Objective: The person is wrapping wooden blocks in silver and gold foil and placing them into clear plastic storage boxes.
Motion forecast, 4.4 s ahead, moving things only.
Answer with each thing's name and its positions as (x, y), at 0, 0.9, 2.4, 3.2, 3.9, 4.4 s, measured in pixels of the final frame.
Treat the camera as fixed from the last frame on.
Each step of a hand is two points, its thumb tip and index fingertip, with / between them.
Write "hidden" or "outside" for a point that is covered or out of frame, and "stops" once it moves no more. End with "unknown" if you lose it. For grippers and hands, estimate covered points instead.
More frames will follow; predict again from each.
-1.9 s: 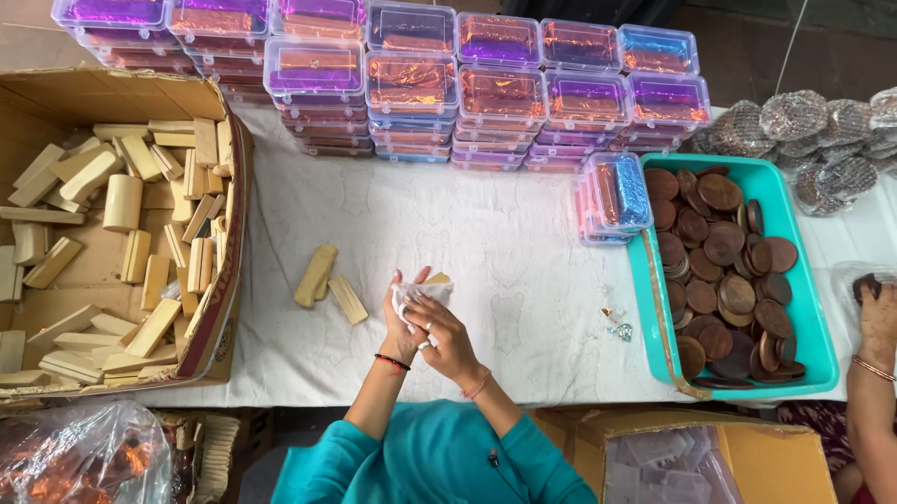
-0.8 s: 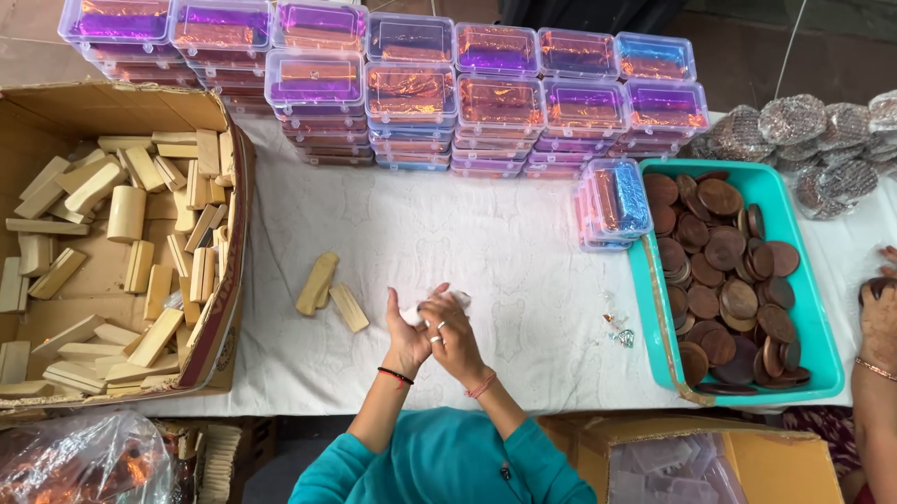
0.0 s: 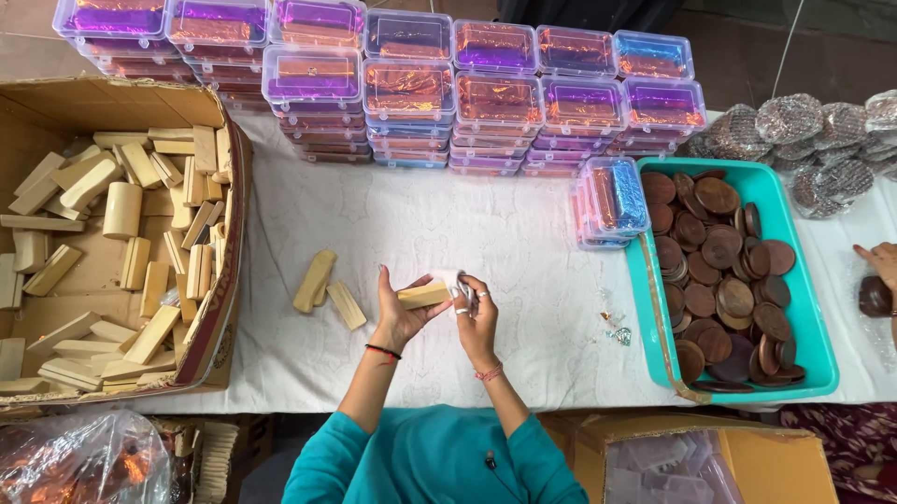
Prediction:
white wiping cloth: (455, 286) (423, 299) (439, 267) (424, 290) (452, 258) (498, 284)
grooved rectangular wooden block: (423, 294) (411, 296) hidden (419, 261) (440, 293) (484, 271)
left hand: (383, 270)/(434, 278) (391, 275)/(415, 272) (426, 274)/(427, 248) (404, 255)/(414, 232) (428, 275)/(446, 262) (391, 299)/(369, 288)
right hand: (455, 295)/(457, 280) (435, 314)/(426, 294) (439, 290)/(441, 259) (437, 315)/(432, 289) (455, 278)/(457, 248) (492, 296)/(498, 284)

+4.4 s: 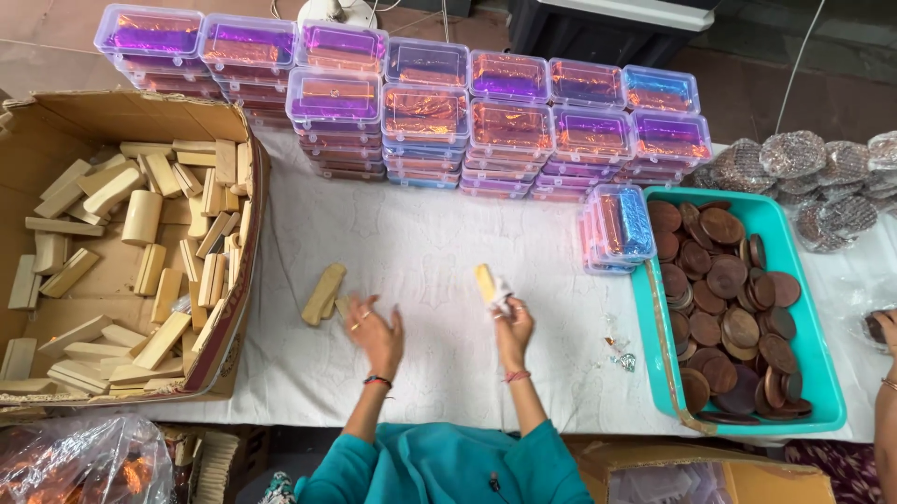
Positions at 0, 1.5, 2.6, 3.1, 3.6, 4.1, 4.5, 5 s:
white wiping cloth: (500, 295) (430, 303) (441, 285) (428, 303) (424, 302) (427, 294) (411, 310) (436, 291)
grooved rectangular wooden block: (486, 283) (522, 294) stops
grooved rectangular wooden block: (345, 308) (429, 275) (430, 270) (420, 264) (414, 266) (427, 267) (414, 270) (428, 262)
left hand: (394, 308)/(373, 296) (416, 283)/(420, 257) (434, 280)/(427, 253) (414, 268)/(412, 239) (410, 271)/(413, 249) (414, 277)/(420, 251) (407, 268)/(403, 243) (429, 271)/(427, 245)
right hand: (494, 307)/(501, 296) (433, 328)/(436, 296) (446, 307)/(453, 279) (443, 323)/(440, 294) (437, 325)/(428, 301) (438, 313)/(435, 287) (424, 329)/(417, 304) (440, 310)/(435, 276)

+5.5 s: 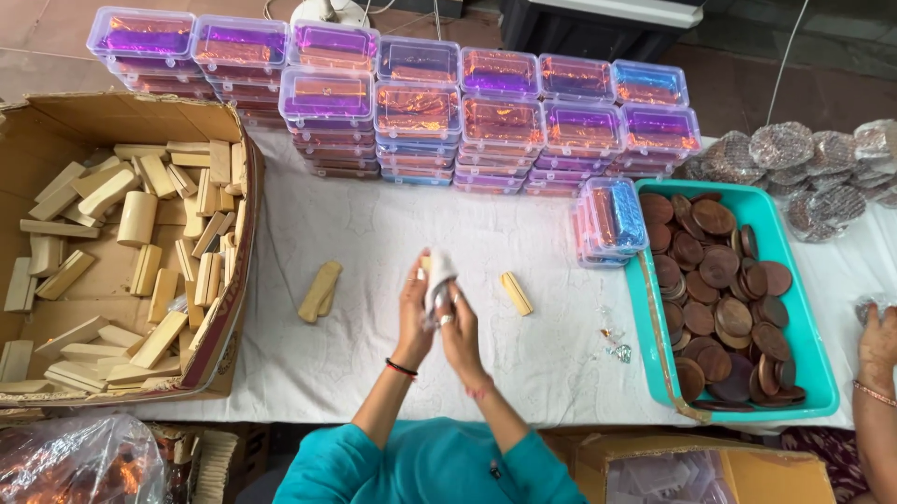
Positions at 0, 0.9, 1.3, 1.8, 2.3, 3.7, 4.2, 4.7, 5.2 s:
white wiping cloth: (439, 281) (435, 274) (421, 311) (435, 340) (524, 303) (538, 293) (543, 291) (445, 273) (424, 304)
grooved rectangular wooden block: (517, 293) (517, 293) (517, 293) (517, 293) (511, 291) (533, 275) stops
grooved rectangular wooden block: (426, 266) (415, 278) (410, 283) (430, 306) (426, 322) (526, 276) stops
curved pale wooden block: (320, 290) (320, 290) (320, 290) (320, 290) (320, 290) (321, 288) (361, 288) (438, 300) (425, 283)
left hand: (423, 278)/(423, 253) (426, 286)/(440, 274) (395, 276)/(409, 262) (416, 295)/(431, 289) (426, 302)/(434, 295) (350, 293)/(322, 271) (370, 287)/(341, 271) (430, 286)/(445, 272) (419, 288)/(420, 259)
right hand: (440, 302)/(443, 280) (442, 299)/(444, 269) (435, 331)/(433, 314) (444, 346)/(443, 337) (510, 306)/(529, 293) (525, 292)/(544, 287) (540, 288)/(549, 284) (446, 295)/(438, 267) (433, 329)/(416, 300)

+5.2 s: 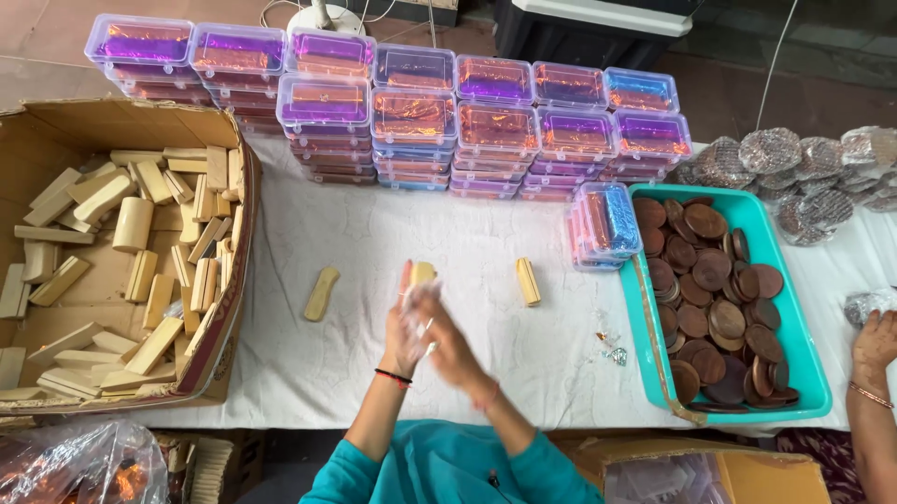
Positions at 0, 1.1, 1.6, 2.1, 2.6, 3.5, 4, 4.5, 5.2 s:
white wiping cloth: (419, 309) (435, 305) (427, 296) (433, 287) (436, 280) (428, 299) (434, 304) (433, 297) (416, 307)
curved pale wooden block: (421, 288) (430, 285) (421, 279) (421, 279) (422, 279) (423, 279) (409, 290) (422, 295) (413, 270)
left hand: (414, 294)/(415, 265) (417, 295)/(418, 264) (407, 286)/(417, 261) (415, 286)/(420, 259) (416, 282)/(411, 255) (421, 295)/(428, 274) (401, 283)/(413, 257) (408, 294)/(433, 278) (399, 273)/(401, 247)
right hand: (428, 334)/(411, 305) (440, 323)/(443, 289) (431, 313)/(436, 275) (435, 304)/(439, 265) (438, 298)/(444, 262) (436, 295)/(435, 259) (437, 317)/(436, 270) (434, 304)/(434, 269) (416, 323)/(424, 284)

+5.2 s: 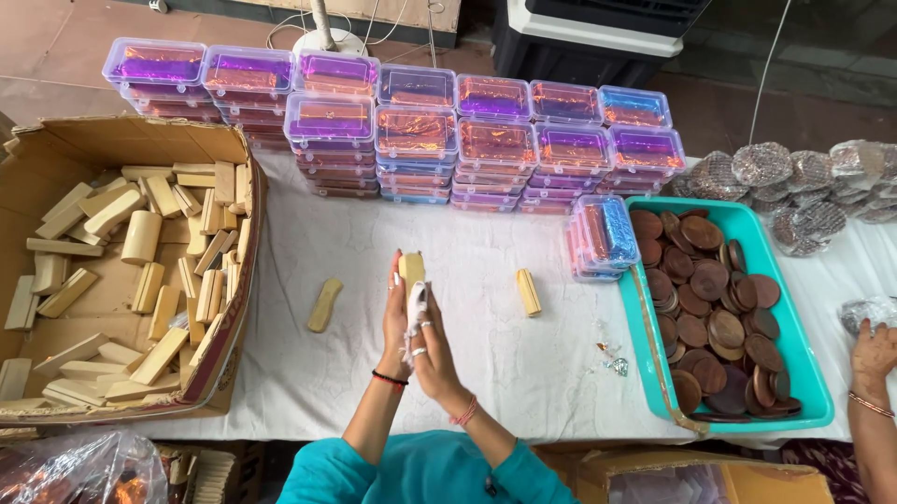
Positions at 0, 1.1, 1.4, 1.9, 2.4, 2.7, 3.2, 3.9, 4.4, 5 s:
white wiping cloth: (415, 312) (474, 303) (489, 293) (422, 299) (456, 273) (439, 294) (470, 287) (441, 304) (423, 302) (424, 309)
curved pale wooden block: (412, 276) (470, 286) (487, 285) (495, 282) stops
curved pale wooden block: (324, 304) (324, 304) (319, 297) (377, 308) (450, 323) (435, 280) (458, 288) (452, 280) (418, 280) (429, 286)
left hand: (398, 279)/(400, 254) (389, 310)/(385, 297) (327, 321)/(317, 293) (408, 308)/(429, 290) (436, 311)/(441, 297) (413, 293)/(429, 270) (451, 314)/(453, 321) (421, 301)/(434, 325) (406, 285)/(412, 259) (414, 293)/(434, 277)
right hand: (415, 329)/(423, 290) (477, 303)/(476, 284) (498, 304)/(493, 283) (414, 302)/(420, 273) (454, 282)/(466, 256) (433, 313)/(448, 283) (478, 282)/(459, 272) (450, 304)/(441, 290) (429, 325)/(429, 295) (431, 329)/(427, 298)

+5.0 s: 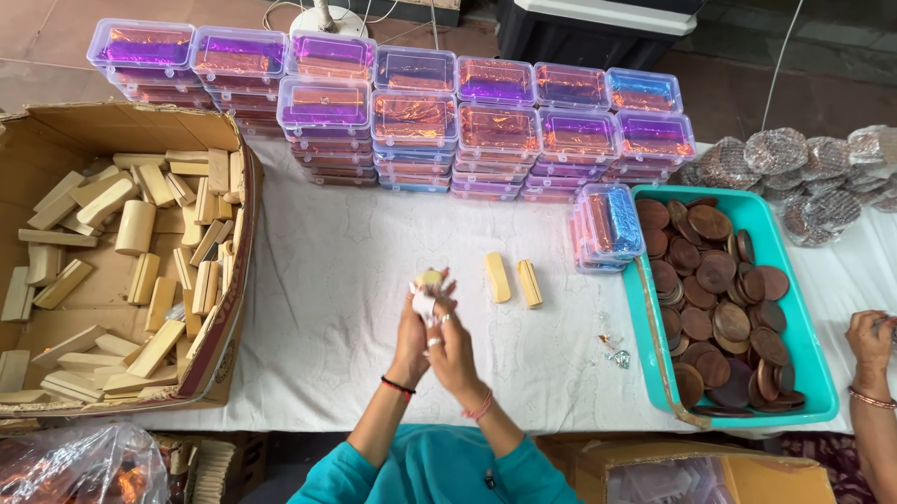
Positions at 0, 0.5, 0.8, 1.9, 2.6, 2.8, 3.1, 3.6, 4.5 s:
white wiping cloth: (425, 304) (423, 317) (430, 303) (430, 302) (460, 299) (444, 322) (430, 354) (475, 358) (470, 363)
curved pale wooden block: (498, 277) (498, 277) (498, 277) (498, 277) (498, 277) (498, 277) (498, 277) (498, 277) (441, 332)
curved pale wooden block: (429, 283) (418, 285) (422, 283) (419, 273) (444, 321) (436, 306) (424, 308) (451, 335) (436, 356)
left hand: (415, 287)/(436, 270) (408, 287)/(425, 274) (409, 288)/(431, 273) (413, 279)/(426, 260) (421, 307)/(412, 288) (420, 305)/(420, 289) (422, 300)/(432, 297) (454, 335)/(452, 329) (434, 352)/(439, 334)
right hand: (432, 324)/(428, 293) (430, 336)/(423, 300) (434, 325)/(435, 292) (429, 330)/(440, 290) (467, 293)/(450, 292) (449, 322)/(439, 312) (432, 362)/(437, 369) (459, 346)/(459, 320) (458, 352)/(456, 336)

